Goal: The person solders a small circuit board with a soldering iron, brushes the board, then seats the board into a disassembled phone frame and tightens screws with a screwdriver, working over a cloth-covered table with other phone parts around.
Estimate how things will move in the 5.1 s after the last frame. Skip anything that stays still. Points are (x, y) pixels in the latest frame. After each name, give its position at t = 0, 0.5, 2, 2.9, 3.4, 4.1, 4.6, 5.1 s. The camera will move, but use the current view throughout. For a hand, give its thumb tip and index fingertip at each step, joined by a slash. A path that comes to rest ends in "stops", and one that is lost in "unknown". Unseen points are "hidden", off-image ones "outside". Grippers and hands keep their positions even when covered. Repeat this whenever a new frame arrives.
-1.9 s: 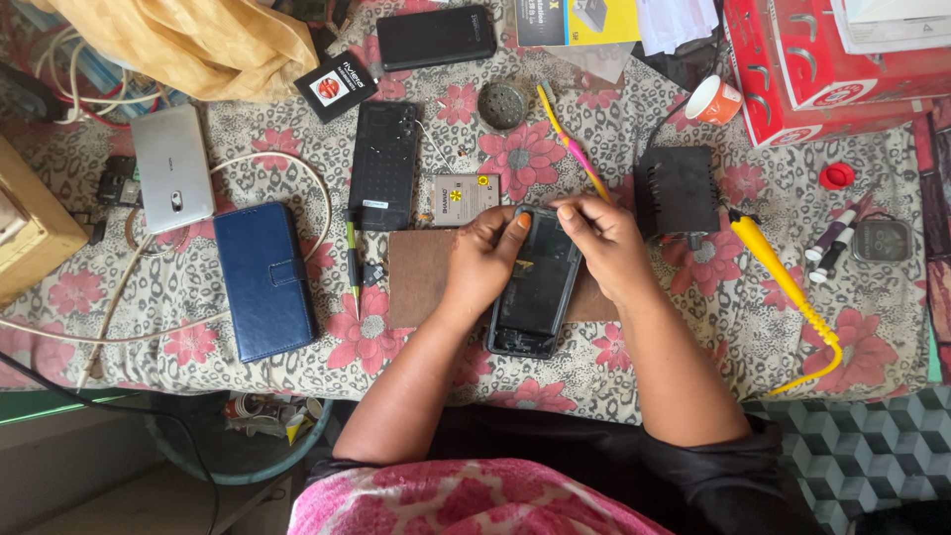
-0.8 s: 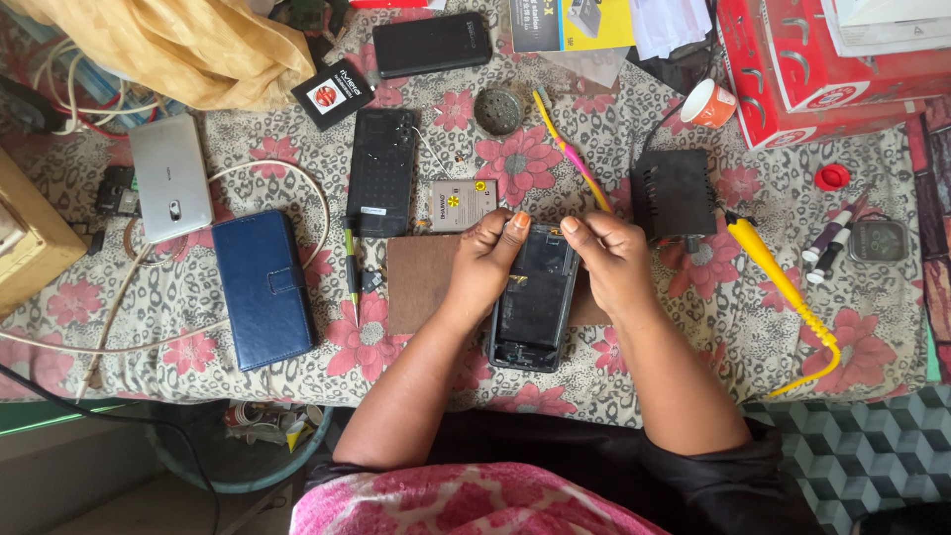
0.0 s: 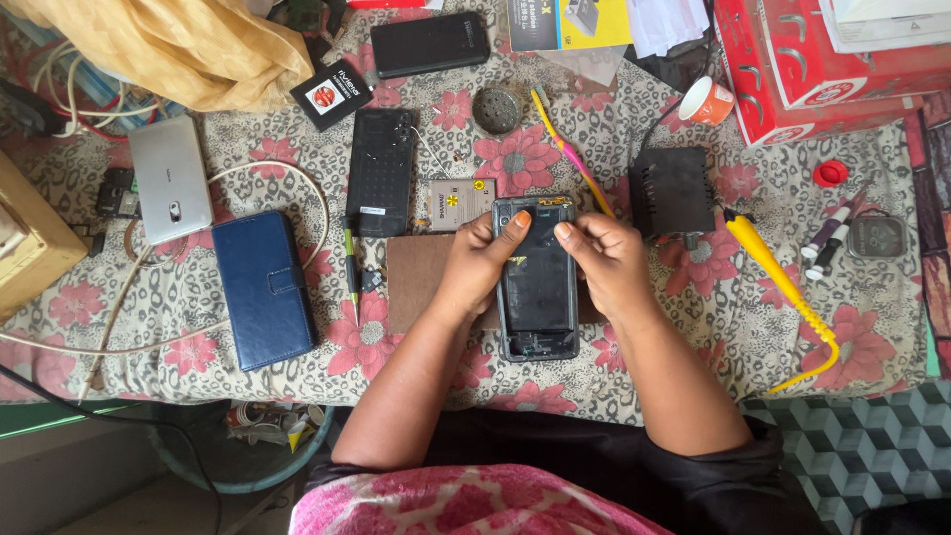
disassembled black phone frame: (536, 278) (523, 268) (491, 237) (498, 227) (506, 228) (516, 236) (504, 243) (508, 251)
left hand: (523, 216)/(533, 220) (501, 207)/(512, 209) (446, 184)/(461, 183) (446, 179)/(454, 186) (450, 183)/(463, 183) (496, 232)/(452, 189) (491, 243)/(446, 206) (513, 261)/(463, 222)
right hand: (562, 231)/(562, 241) (550, 244)/(549, 254) (532, 290)/(541, 302) (535, 268)/(534, 255) (528, 293)/(519, 288) (572, 275)/(578, 258) (551, 281)/(551, 264) (542, 279)/(547, 264)

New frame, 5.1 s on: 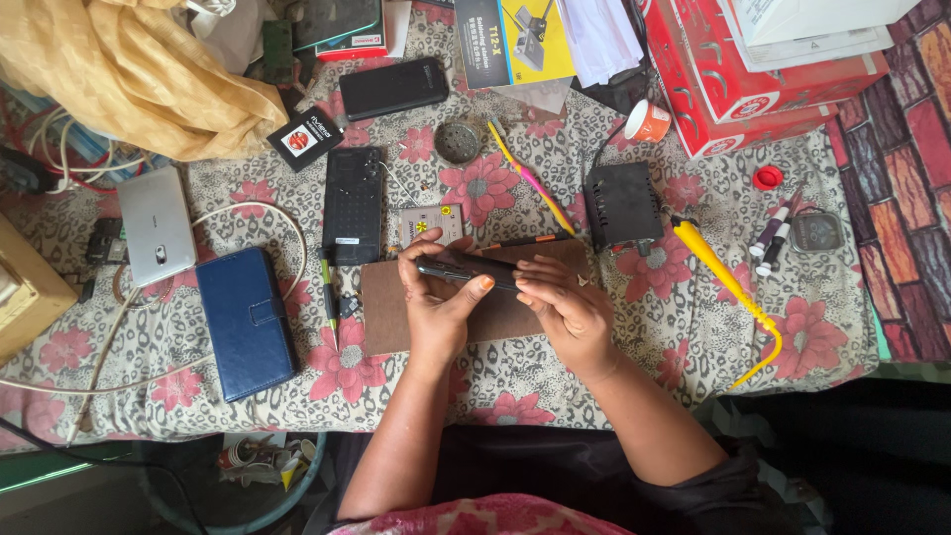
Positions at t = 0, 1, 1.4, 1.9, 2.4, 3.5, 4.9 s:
disassembled black phone frame: (483, 272) (477, 277) (468, 285) (470, 288) (460, 277) (499, 290) (545, 332)
left hand: (490, 281)/(439, 248) (459, 274)/(422, 244) (426, 263)/(419, 225) (425, 256)/(466, 228) (404, 250)/(424, 197) (472, 263)/(481, 281) (541, 314)/(525, 323)
right hand: (517, 296)/(519, 281) (531, 308)/(543, 290) (504, 336)/(516, 317) (506, 342)/(503, 328) (513, 330)/(529, 305) (536, 297)/(537, 301) (583, 264)/(580, 267)

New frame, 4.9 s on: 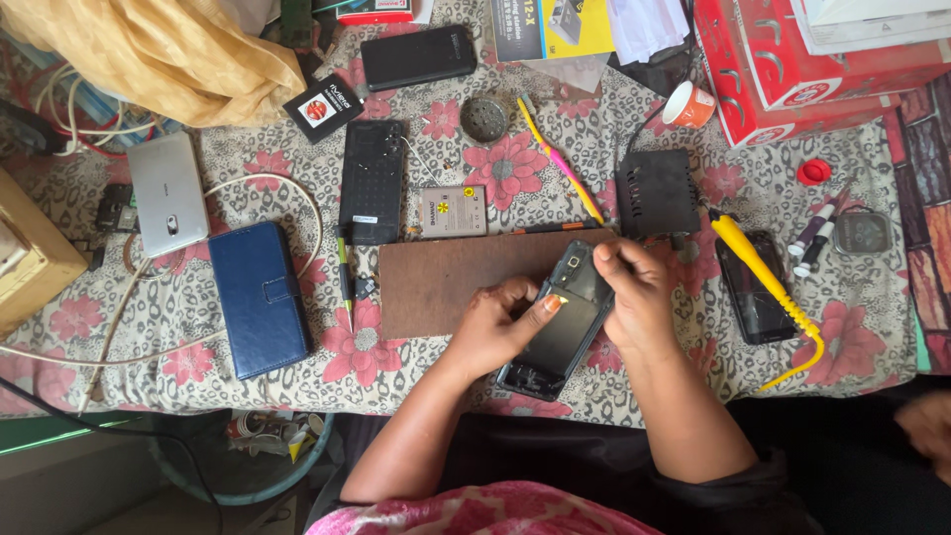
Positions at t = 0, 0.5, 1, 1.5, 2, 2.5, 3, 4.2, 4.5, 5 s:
disassembled black phone frame: (560, 321) (568, 309) (551, 300) (534, 292) (532, 290) stops
green and black screwdriver: (345, 281) (345, 281) (345, 281) (345, 281) (345, 281) (344, 265) (343, 251) (554, 241) (562, 231) (563, 229)
left hand: (558, 303)/(541, 310) (535, 318)/(538, 295) (525, 286)/(522, 266) (509, 269)/(500, 267) (509, 265)/(496, 256) (402, 252)/(384, 251) (350, 257)/(329, 246) (462, 223)/(439, 216) (410, 206)/(389, 199) (393, 198)/(380, 187)
right hand: (605, 253)/(601, 256) (611, 243)/(607, 249) (573, 236)/(572, 235) (533, 217)/(551, 217) (527, 218)/(545, 216) (534, 212)/(553, 213) (545, 209)/(561, 219) (577, 214)/(600, 186) (586, 204)/(608, 182) (585, 202)/(610, 179)

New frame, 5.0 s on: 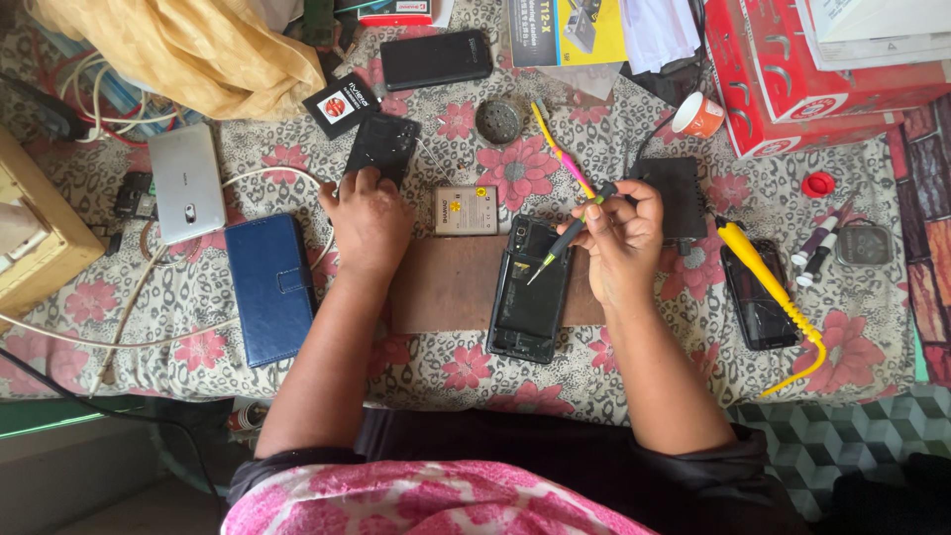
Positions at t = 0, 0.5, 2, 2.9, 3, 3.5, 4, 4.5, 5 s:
green and black screwdriver: (572, 232) (572, 233) (569, 235) (535, 175) (534, 175) (536, 162) (535, 162) (538, 163) (585, 199)
black phone screen panel with white sticker: (377, 163) (373, 165) (458, 199) stops
left hand: (403, 196)/(391, 186) (403, 191)/(336, 145) (460, 233)/(440, 180) (559, 342)/(527, 293) (559, 342)/(527, 293) (558, 341)/(529, 293) (558, 339)/(529, 294) (558, 341)/(529, 293) (554, 383)/(518, 306)
right hand: (592, 207)/(618, 186) (591, 208)/(616, 188) (594, 217)/(629, 197) (546, 170)/(565, 152) (539, 174)/(561, 151) (532, 166)/(567, 127) (528, 169)/(566, 130) (532, 171)/(572, 132) (586, 210)/(643, 182)

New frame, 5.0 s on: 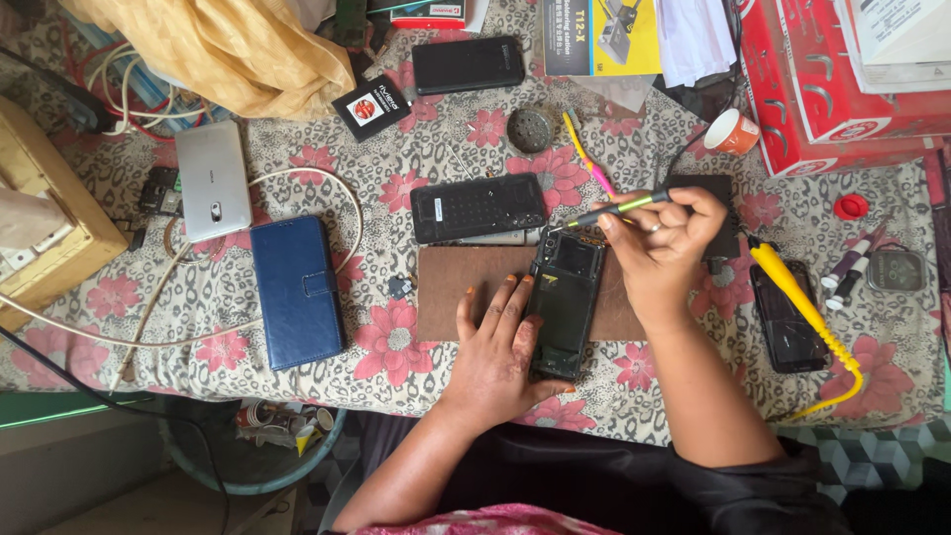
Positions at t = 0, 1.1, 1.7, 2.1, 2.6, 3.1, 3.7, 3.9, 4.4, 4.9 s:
green and black screwdriver: (611, 211) (591, 224) (592, 226) (593, 225) (590, 226) (591, 229) (588, 236) (587, 239) (546, 220) (555, 226)
left hand: (569, 393)/(535, 314) (572, 408)/(537, 341) (574, 408)/(539, 342) (576, 410)/(539, 344) (576, 410)/(539, 344) (574, 409)/(539, 342) stops
right hand: (609, 221)/(670, 196) (592, 234)/(647, 206) (593, 234)/(646, 207) (592, 235)/(644, 208) (589, 237)/(641, 209) (588, 242)/(641, 215) (584, 250)/(634, 227) (582, 252)/(632, 229) (553, 241)/(564, 207) (558, 241)/(578, 210)

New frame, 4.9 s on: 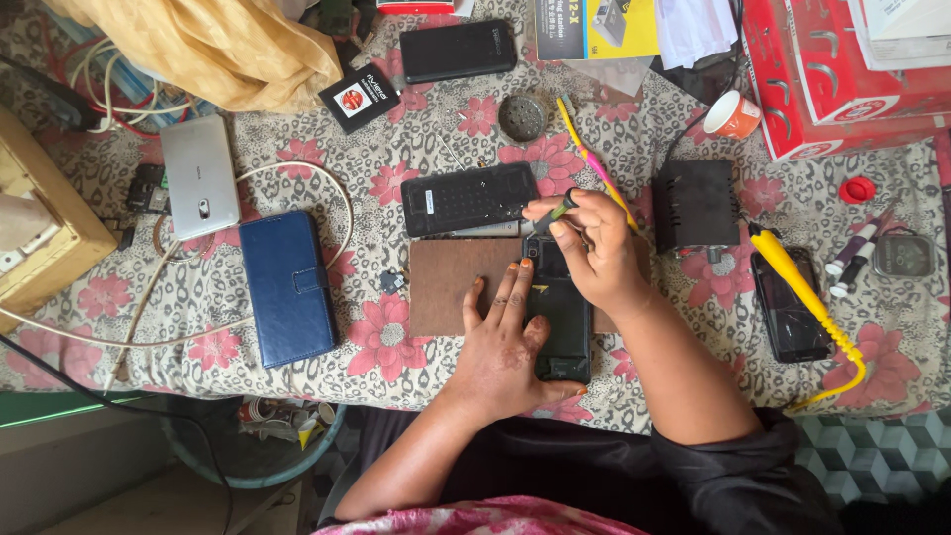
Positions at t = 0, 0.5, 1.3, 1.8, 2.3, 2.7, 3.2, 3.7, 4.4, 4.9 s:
right hand: (555, 231)/(573, 199) (547, 236)/(566, 208) (551, 236)/(574, 204) (543, 237)/(585, 211) (547, 243)/(574, 220) (550, 237)/(576, 218) (546, 237)/(567, 213) (547, 233)/(588, 205) (550, 240)/(577, 214) (543, 233)/(579, 208)

